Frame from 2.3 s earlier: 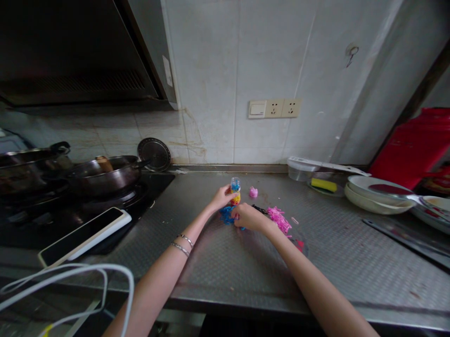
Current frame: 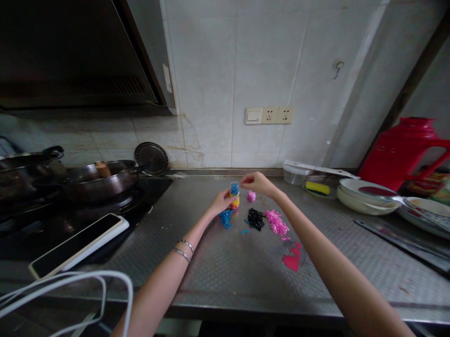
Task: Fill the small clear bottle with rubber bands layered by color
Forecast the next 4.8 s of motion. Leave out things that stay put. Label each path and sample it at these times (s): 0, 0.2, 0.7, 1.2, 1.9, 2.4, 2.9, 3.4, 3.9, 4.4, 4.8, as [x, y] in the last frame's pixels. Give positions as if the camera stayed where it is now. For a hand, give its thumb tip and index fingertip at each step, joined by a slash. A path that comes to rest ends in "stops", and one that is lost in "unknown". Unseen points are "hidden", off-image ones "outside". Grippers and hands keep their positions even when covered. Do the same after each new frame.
pinch of blue rubber bands: [245, 231] [245, 231] [245, 231] [243, 229] [241, 194] [234, 182] hidden hidden hidden hidden hidden
right hand: [244, 186]/[241, 187] [248, 210]/[243, 211] [247, 219]/[242, 220] [247, 230]/[239, 227] [247, 197]/[240, 195] [236, 182]/[231, 181] [234, 176]/[234, 181] [230, 183]/[229, 183] [233, 199]/[235, 202] [225, 226]/[228, 220] [228, 220]/[228, 218]

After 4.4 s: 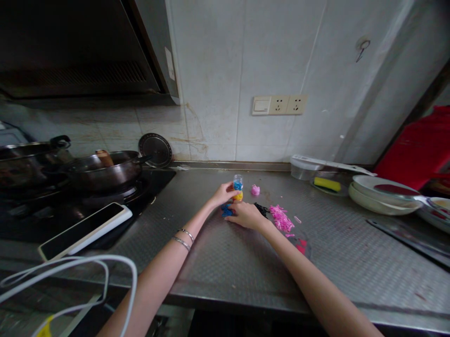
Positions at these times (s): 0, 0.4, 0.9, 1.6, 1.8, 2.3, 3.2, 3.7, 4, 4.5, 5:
left hand: [241, 193]/[240, 188] [240, 193]/[240, 188] [240, 193]/[240, 188] [241, 193]/[241, 188] [241, 193]/[241, 188] [240, 193]/[240, 188] [240, 192]/[241, 189] [241, 193]/[242, 185] [240, 192]/[241, 186] [229, 218]/[225, 209] [228, 214]/[225, 214]
right hand: [226, 219]/[230, 213] [229, 214]/[230, 211] [232, 213]/[234, 211] [235, 209]/[234, 208] [240, 199]/[237, 200] [245, 175]/[243, 175] [243, 173]/[236, 171] [237, 187]/[239, 179] stops

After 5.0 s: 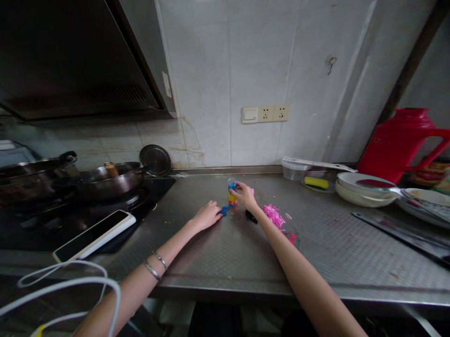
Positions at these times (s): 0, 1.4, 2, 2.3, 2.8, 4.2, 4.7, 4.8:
bunch of blue rubber bands: [224, 211] [231, 180] [231, 184] stops
pinch of blue rubber bands: hidden [225, 209] [225, 209] [225, 209] [225, 208] [231, 170] [235, 179] [235, 179]
left hand: [224, 215]/[222, 215] [229, 179]/[233, 180] [231, 177]/[235, 178] [224, 179]/[224, 181] [227, 212]/[226, 206] [232, 172]/[231, 172] [234, 178]/[234, 178] [234, 178]/[234, 178]

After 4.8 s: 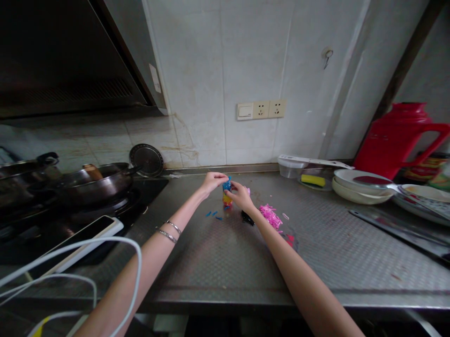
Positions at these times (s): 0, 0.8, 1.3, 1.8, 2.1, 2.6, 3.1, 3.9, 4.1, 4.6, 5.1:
few blue rubber bands: [214, 214] [214, 214] [215, 212] [220, 218] [221, 217] [222, 209] [222, 201] [222, 188] [224, 177] [229, 178] hidden
left hand: [229, 178]/[229, 178] [209, 214]/[207, 214] [212, 212]/[212, 214] [220, 217]/[218, 217] [218, 220]/[219, 219] [220, 210]/[222, 212] [227, 209]/[224, 212] [221, 189]/[222, 190] [223, 179]/[224, 180] [228, 179]/[228, 180] [226, 188]/[228, 179]

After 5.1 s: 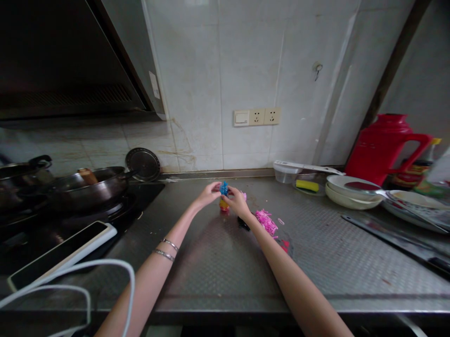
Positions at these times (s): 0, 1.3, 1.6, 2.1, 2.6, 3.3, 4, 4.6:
black rubber band: hidden hidden hidden hidden hidden hidden [243, 213] [241, 196]
left hand: [222, 193]/[225, 184] [226, 203]/[226, 196] stops
right hand: [223, 196]/[224, 188] [219, 183]/[221, 184] [211, 184]/[223, 191] [220, 176]/[226, 187] [245, 203]/[244, 204] [248, 224]/[244, 216] [245, 217]/[243, 215] [244, 197]/[244, 199]

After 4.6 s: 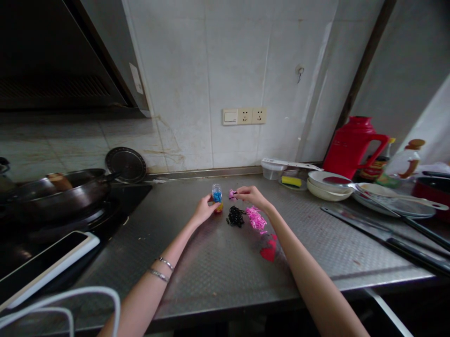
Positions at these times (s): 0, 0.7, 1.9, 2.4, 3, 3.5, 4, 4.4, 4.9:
black rubber band: [232, 196] [216, 181] [219, 204] [219, 205] hidden hidden hidden hidden hidden
right hand: [235, 196]/[235, 198] [216, 183]/[217, 184] [225, 198]/[220, 196] [224, 204]/[218, 205] [241, 206]/[235, 207] [234, 213]/[232, 210] [234, 213]/[232, 207] [234, 213]/[233, 208] [236, 213]/[232, 212]

